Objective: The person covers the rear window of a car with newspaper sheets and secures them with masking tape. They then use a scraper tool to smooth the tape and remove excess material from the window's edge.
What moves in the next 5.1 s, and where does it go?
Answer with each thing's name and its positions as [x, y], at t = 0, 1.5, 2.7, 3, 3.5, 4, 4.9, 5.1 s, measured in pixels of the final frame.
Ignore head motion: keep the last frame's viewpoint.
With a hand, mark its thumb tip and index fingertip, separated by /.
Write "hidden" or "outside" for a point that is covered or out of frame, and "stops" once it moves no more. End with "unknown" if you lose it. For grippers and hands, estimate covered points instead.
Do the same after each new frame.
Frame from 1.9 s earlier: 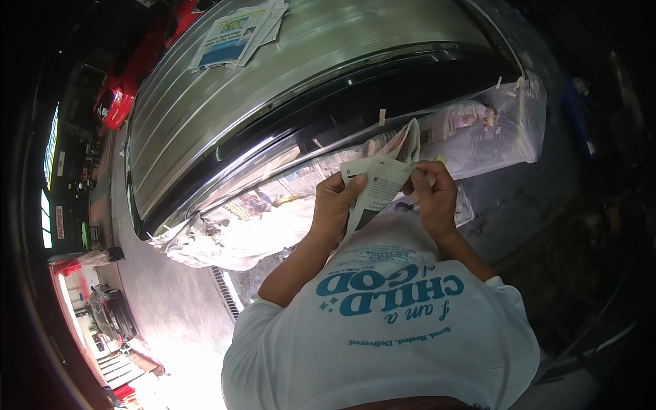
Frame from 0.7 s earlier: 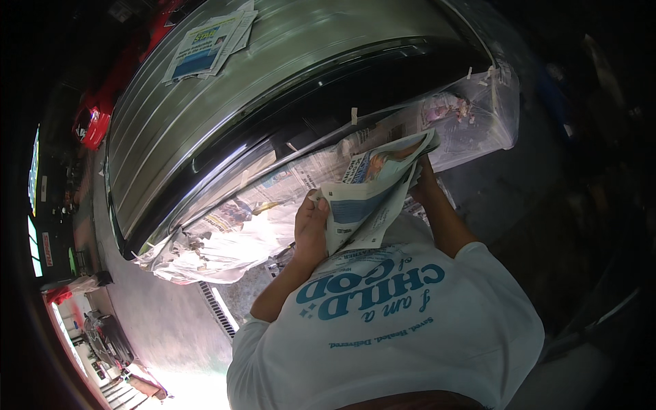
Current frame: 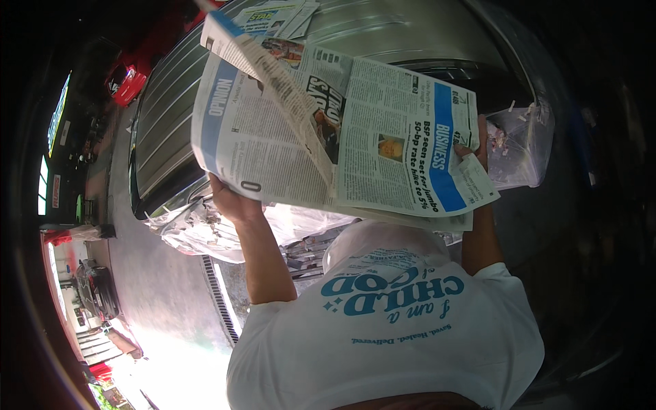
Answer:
business-section newspaper sheet: [402, 138] [398, 71] [496, 187] [442, 153] [382, 120] [377, 131] [389, 136] [392, 145]
world and sports newspaper sheets: [264, 128] [310, 133] [269, 82] [254, 84] stops
roll of masking tape: hidden [438, 102] hidden hidden [398, 146] [502, 140] [513, 149] [515, 151]
left hand: [207, 175]/[219, 150] [265, 149]/[273, 140] [204, 91]/[187, 97] [384, 142]/[387, 121] [358, 152]/[368, 153] [295, 122]/[305, 125] [294, 138]/[290, 131] [305, 146]/[306, 140]
right hand: [456, 146]/[474, 118] [446, 74]/[444, 70] [541, 181]/[543, 171] [461, 134]/[466, 124] [368, 178]/[364, 152] [463, 123]/[460, 119] [490, 129]/[486, 126] [491, 140]/[485, 136]

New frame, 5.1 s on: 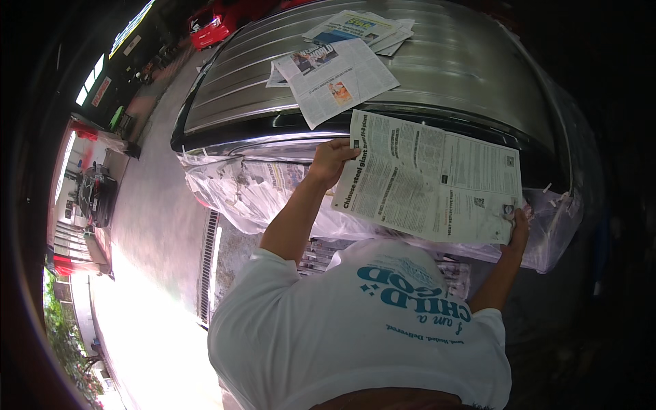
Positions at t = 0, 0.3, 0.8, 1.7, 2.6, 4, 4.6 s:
business-section newspaper sheet: [430, 179] [425, 170] [422, 157] [434, 139] [406, 135] [465, 215] [470, 250]
world and sports newspaper sheets: [333, 80] [333, 80] [333, 80] [333, 80] [333, 80] [331, 87] [330, 45]
roll of masking tape: [535, 224] [537, 227] [477, 179] [452, 156] hidden [589, 265] [569, 329]
left hand: [358, 149]/[360, 145] [372, 126]/[368, 130] [411, 112]/[406, 115] [429, 168]/[432, 145] [277, 82]/[287, 79] [292, 90]/[282, 93] [317, 4]/[320, 7]
right hand: [517, 209]/[514, 204] [509, 200]/[522, 197] [436, 184]/[442, 180] [437, 169]/[432, 163] [564, 136]/[564, 135] [572, 305]/[586, 286] [542, 358]/[565, 343]

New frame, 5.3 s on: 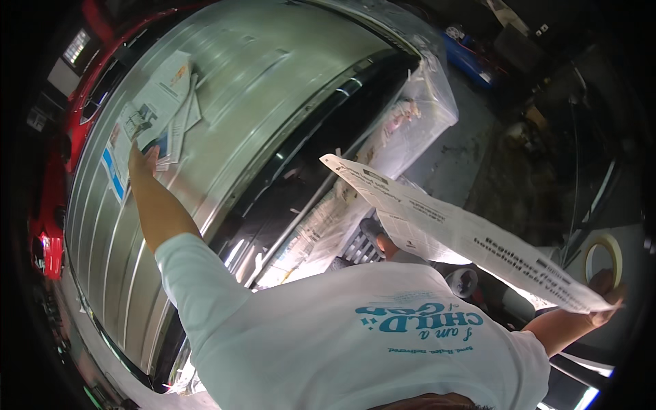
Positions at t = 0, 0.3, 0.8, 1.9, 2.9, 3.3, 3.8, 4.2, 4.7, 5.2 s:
business-section newspaper sheet: [461, 234] [457, 264] [461, 276] [393, 284] [397, 276] [403, 276] [402, 274] [404, 271] [403, 273] [403, 266]
world and sports newspaper sheets: [152, 113] [163, 140] stops
roll of masking tape: [601, 260] [601, 294] [609, 213] hidden hidden [470, 189] [467, 185] [472, 187] stops
left hand: [136, 128]/[140, 131] [285, 193]/[269, 148] [283, 267]/[286, 259] [331, 384]/[336, 379] [390, 363]/[389, 360] [397, 359]/[396, 357] [395, 356]/[396, 356] [396, 353]/[398, 357] [398, 352]/[396, 356] [422, 334]/[411, 334]
right hand: [603, 307]/[607, 286] [611, 322]/[610, 306] [616, 259]/[613, 251] [438, 162]/[427, 151] [459, 185]/[455, 182] [454, 186]/[454, 188] [451, 182]/[451, 183] [454, 182]/[452, 182] [462, 182]/[455, 185] [465, 184]/[458, 182]

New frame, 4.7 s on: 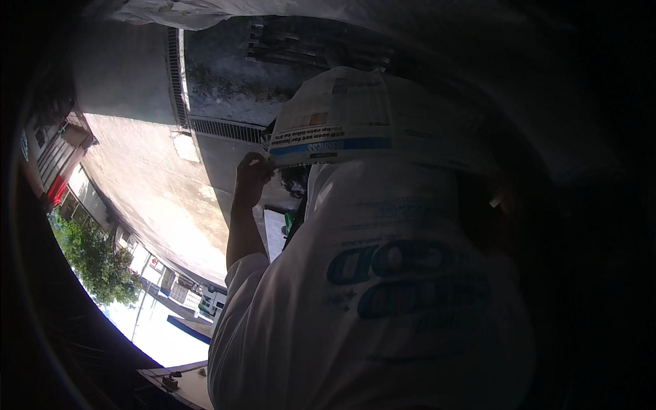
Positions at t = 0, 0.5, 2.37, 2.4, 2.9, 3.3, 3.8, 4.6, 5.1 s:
business-section newspaper sheet: [381, 120] [390, 118] [412, 114] [411, 114] [422, 115] [409, 108] [439, 142] [472, 194] [450, 210]
roll of masking tape: [496, 201] [498, 197] [497, 146] [503, 149] [523, 167] [483, 125] [542, 143] [608, 223] [625, 228]
left hand: [270, 162]/[264, 162] [306, 180]/[300, 165] [360, 147]/[388, 138] [358, 148]/[387, 139] [371, 151]/[401, 147] [403, 141]/[415, 116] [373, 122]/[369, 110] [307, 97]/[265, 94] [208, 123]/[173, 133]
right hand: [504, 181]/[499, 170] [504, 186]/[504, 174] [471, 161]/[470, 149] [480, 161]/[479, 150] [485, 165]/[496, 147] [455, 146]/[460, 136] [503, 183]/[508, 172] [562, 237]/[565, 222] [577, 237]/[579, 226]

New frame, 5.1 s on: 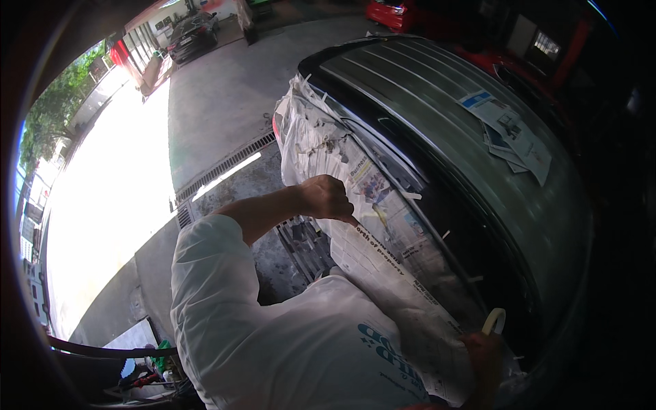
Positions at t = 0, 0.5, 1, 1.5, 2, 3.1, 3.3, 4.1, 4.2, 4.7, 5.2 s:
business-section newspaper sheet: [400, 297] [391, 254] [376, 172] [380, 161] [375, 163] [374, 159] [380, 155] [378, 159] [378, 156] [369, 151] [373, 138]
roll of masking tape: [494, 324] [496, 284] [478, 194] [477, 183] [426, 147] [471, 179] [474, 182] [461, 148] [432, 126] [411, 119] [395, 107]
left hand: [347, 223]/[340, 211] [339, 159]/[337, 165] [348, 95]/[341, 101] [358, 101]/[354, 100] [356, 99]/[351, 99] [342, 86]/[337, 85] [384, 135]/[390, 120] [395, 158]/[403, 137] [395, 158]/[402, 134] [368, 116]/[360, 102] [373, 91]/[378, 87]
right hand: [463, 341]/[464, 340] [463, 300]/[476, 307] [451, 203]/[455, 206] [448, 186]/[455, 188] [409, 144]/[412, 132] [458, 168]/[462, 158] [456, 171]/[461, 160] [442, 143]/[437, 131] [414, 124]/[407, 113] [395, 121]/[388, 105] [385, 120]/[377, 103]

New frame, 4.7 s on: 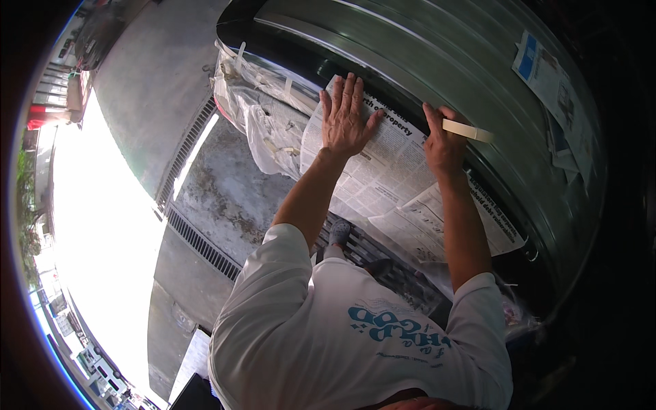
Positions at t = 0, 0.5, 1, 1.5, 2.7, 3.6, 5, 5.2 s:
business-section newspaper sheet: [400, 182] [412, 182] [410, 187] [410, 186] [403, 179] [403, 172] [395, 170] [395, 171]
roll of masking tape: [467, 131] [441, 110] [433, 114] [430, 115] [415, 111] [420, 122] stops
left hand: [382, 113]/[357, 80] [398, 85]/[404, 71] [406, 106]/[421, 97] [404, 107]/[413, 101] [386, 111]/[389, 104] [335, 72]/[334, 71] stops
right hand: [434, 122]/[424, 102] [420, 130]/[407, 107] [415, 135]/[399, 114] [415, 138]/[396, 118] [418, 130]/[418, 125] [430, 128]/[431, 112] [428, 122]/[433, 108] [425, 123]/[432, 109]

